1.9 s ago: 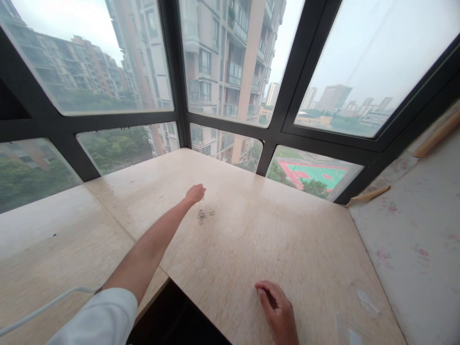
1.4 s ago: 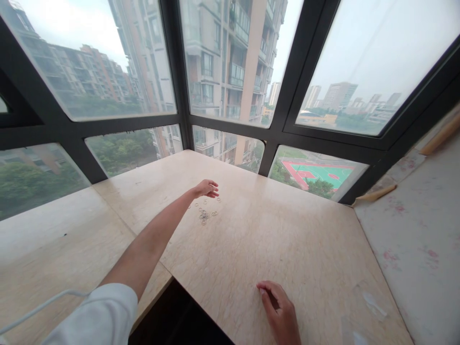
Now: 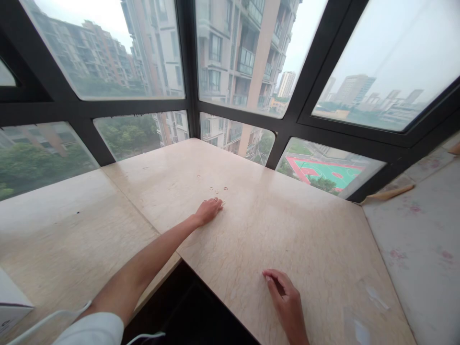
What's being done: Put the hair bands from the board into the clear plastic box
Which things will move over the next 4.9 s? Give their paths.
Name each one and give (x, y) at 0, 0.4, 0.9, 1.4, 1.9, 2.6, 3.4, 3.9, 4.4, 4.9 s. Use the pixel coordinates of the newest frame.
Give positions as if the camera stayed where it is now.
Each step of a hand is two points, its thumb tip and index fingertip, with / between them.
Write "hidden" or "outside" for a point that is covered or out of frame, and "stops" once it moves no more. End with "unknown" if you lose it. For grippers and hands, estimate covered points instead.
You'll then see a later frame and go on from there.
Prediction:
dark hair band: hidden hidden hidden hidden hidden hidden (176, 191) (168, 198) stops
left hand: (223, 208)/(220, 208) (218, 192)/(216, 197) (234, 198)/(231, 193) (256, 200)/(248, 203) (224, 193)/(220, 196) (183, 192)/(181, 187) (179, 196)/(181, 192) (213, 211)/(214, 209) (198, 202)/(197, 204) (230, 219)/(229, 219)

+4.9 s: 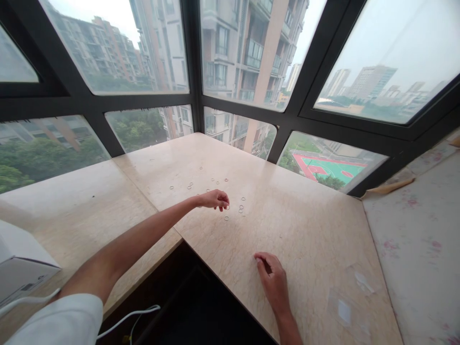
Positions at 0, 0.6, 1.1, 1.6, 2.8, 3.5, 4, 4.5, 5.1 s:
yellow hair band: (227, 207) (252, 221) stops
pale hair band: hidden hidden hidden hidden hidden hidden hidden (247, 190) (257, 195)
left hand: (227, 206)/(227, 206) (234, 210)/(233, 206) (226, 222)/(229, 219) (199, 200)/(203, 196) (193, 199)/(196, 198) stops
right hand: (260, 259)/(255, 257) (260, 258)/(255, 257) (260, 259)/(255, 257) (259, 255)/(255, 254) (235, 179)/(237, 179) (222, 181)/(224, 179) (227, 181)/(229, 180) (246, 193)/(245, 192) (265, 188)/(264, 188)

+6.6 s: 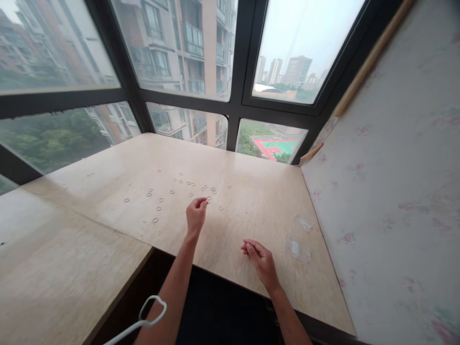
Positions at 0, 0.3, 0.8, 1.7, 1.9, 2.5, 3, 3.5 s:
left hand: (204, 202)/(206, 199) (206, 205)/(208, 202) (208, 202)/(208, 203) (209, 206)/(209, 206) (211, 207)/(210, 209) (205, 204)/(206, 206) (210, 193)/(211, 190) (212, 188)/(214, 188)
right hand: (248, 245)/(243, 241) (252, 250)/(248, 256) (249, 250)/(245, 257) (247, 250)/(241, 255) stops

